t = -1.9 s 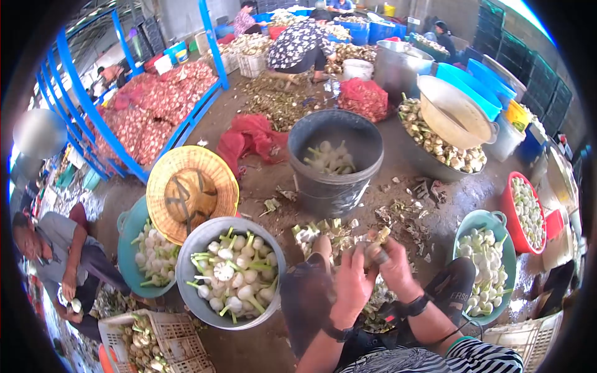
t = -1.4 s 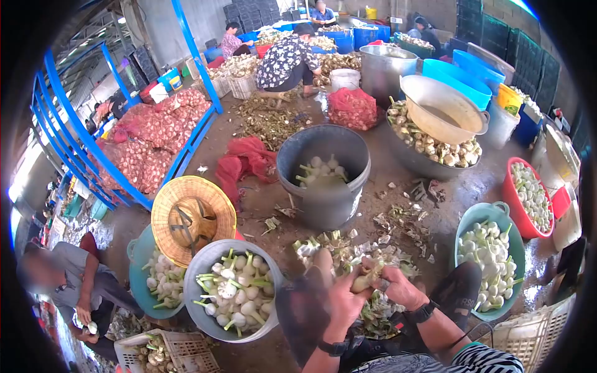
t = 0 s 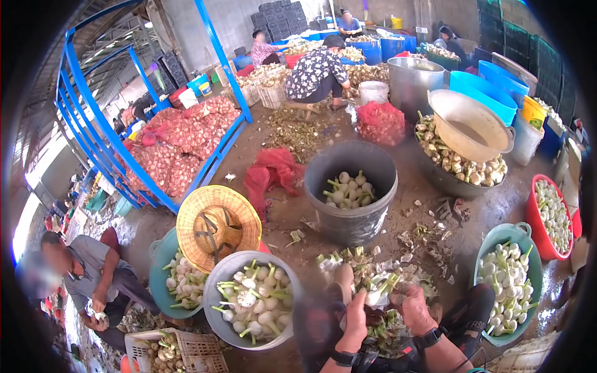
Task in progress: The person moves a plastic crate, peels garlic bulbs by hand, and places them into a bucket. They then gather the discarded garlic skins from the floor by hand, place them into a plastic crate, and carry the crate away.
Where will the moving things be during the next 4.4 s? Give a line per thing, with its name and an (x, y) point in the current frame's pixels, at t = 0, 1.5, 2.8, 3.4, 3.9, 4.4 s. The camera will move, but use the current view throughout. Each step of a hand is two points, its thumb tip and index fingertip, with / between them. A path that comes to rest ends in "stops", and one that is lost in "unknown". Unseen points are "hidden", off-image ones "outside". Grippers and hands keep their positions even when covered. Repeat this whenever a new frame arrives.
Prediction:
garlic bulb with green stem: (376, 297) (354, 291) (369, 293) (364, 298) (376, 298) (339, 296)
left hand: (364, 291)/(373, 290) (340, 277)/(360, 261) (364, 288)/(364, 271) (359, 286)/(358, 274) (390, 292)/(390, 282) (317, 278)/(335, 270)
right hand: (391, 298)/(388, 289) (398, 312)/(397, 303) (392, 299)/(388, 293) (383, 302)/(383, 296) (385, 309)/(384, 299) (390, 305)/(389, 300)

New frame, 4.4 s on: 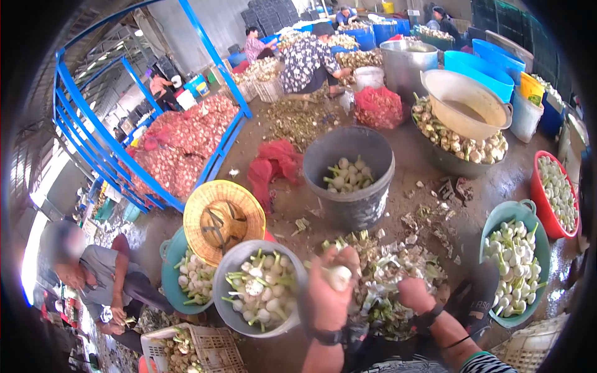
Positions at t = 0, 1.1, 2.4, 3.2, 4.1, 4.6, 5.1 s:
bunch of garlic skins: hidden hidden hidden hidden (379, 313) (387, 306) (389, 321)
left hand: (315, 259)/(333, 251) (307, 321)/(297, 296) (302, 324)/(298, 308) (293, 322)/(287, 309) (342, 338)/(328, 329) (368, 315)/(371, 317) (349, 342)/(358, 348)
right hand: (393, 286)/(392, 281) (380, 325)/(373, 308) (371, 330)/(372, 317) (409, 364)/(408, 359) (417, 321)/(433, 316) (406, 315)/(407, 310) (410, 336)/(413, 324)

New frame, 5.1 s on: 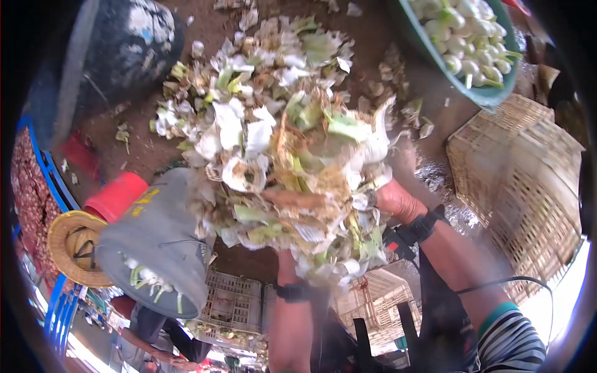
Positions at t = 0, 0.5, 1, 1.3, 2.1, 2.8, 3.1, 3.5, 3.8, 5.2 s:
bunch of garlic skins: (294, 182) (496, 360) hidden hidden hidden hidden hidden hidden hidden hidden
bunch of garlic skins: hidden hidden hidden hidden (270, 111) (266, 89) (255, 94) (263, 87) (293, 95) hidden
left hand: (272, 231)/(293, 217) outside/(352, 352) unknown
right hand: (345, 203)/(338, 169) outside/(540, 340) (557, 283)/(561, 269) (565, 217)/(570, 205) (386, 139)/(397, 110) (231, 153)/(227, 120) (326, 56)/(332, 48) (283, 93)/(276, 88) (316, 106)/(305, 103) unknown

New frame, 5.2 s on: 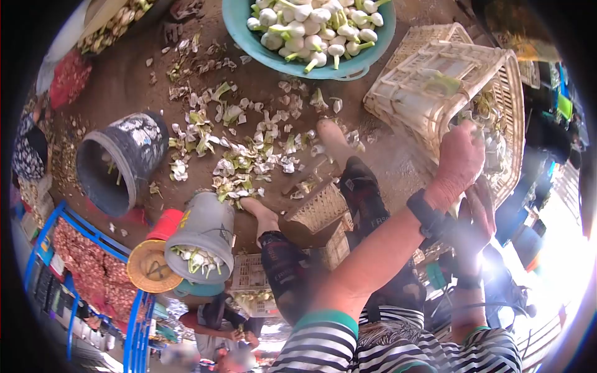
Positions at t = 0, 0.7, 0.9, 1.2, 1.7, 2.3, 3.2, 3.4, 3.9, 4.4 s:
left hand: (474, 148)/(468, 130) (240, 301)/(243, 300) (275, 310)/(276, 308) (277, 313)/(280, 312) (188, 307)/(192, 302) (253, 306)/(254, 299) (202, 301)/(202, 296) (185, 286)/(184, 276) (180, 185)/(184, 186) (204, 165)/(214, 164)
right hand: (470, 203)/(476, 186) (412, 266)/(416, 256) (422, 230)/(422, 219) (424, 255)/(426, 243) (405, 280)/(404, 272) (427, 216)/(426, 203) (325, 227)/(330, 210) (247, 177)/(253, 149) (197, 68)/(204, 51) (204, 122)/(192, 112)

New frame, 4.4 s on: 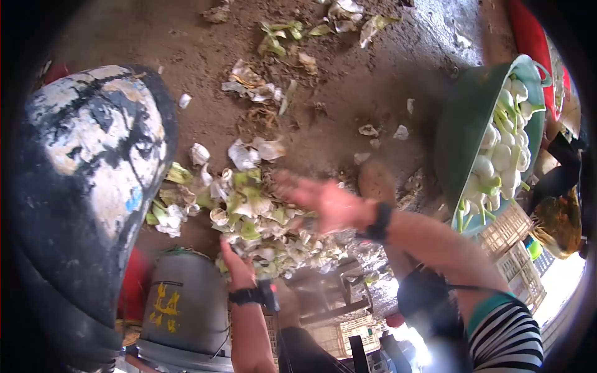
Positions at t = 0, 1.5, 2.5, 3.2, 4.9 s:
bunch of garlic skins: (266, 224) (285, 240) (290, 260) (272, 264) outside
left hand: (220, 238)/(232, 233) (248, 260)/(228, 247) (264, 274)/(266, 261) (245, 273)/(253, 259) unknown
right hand: (297, 218)/(278, 178) (317, 236)/(313, 202) (280, 282)/(266, 269) (260, 279)/(248, 266) outside

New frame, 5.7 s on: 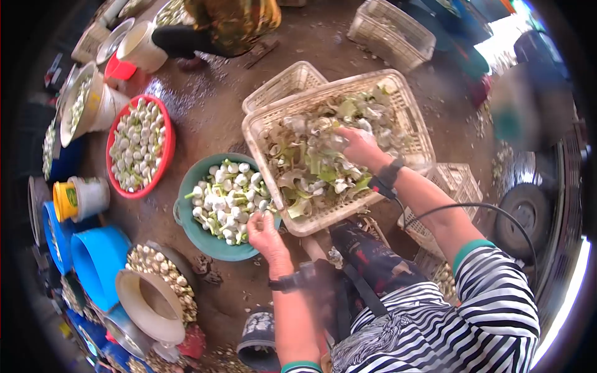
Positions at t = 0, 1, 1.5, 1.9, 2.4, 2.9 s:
beige plastic crate: (336, 151) (343, 147) (324, 164) (395, 141) (470, 121) (513, 113)
left hand: (267, 212)/(260, 210) (307, 191)/(296, 193) (256, 190)/(242, 194) unknown
right hand: (340, 148)/(336, 127) (428, 129)/(426, 123) (410, 122)/(411, 120) unknown

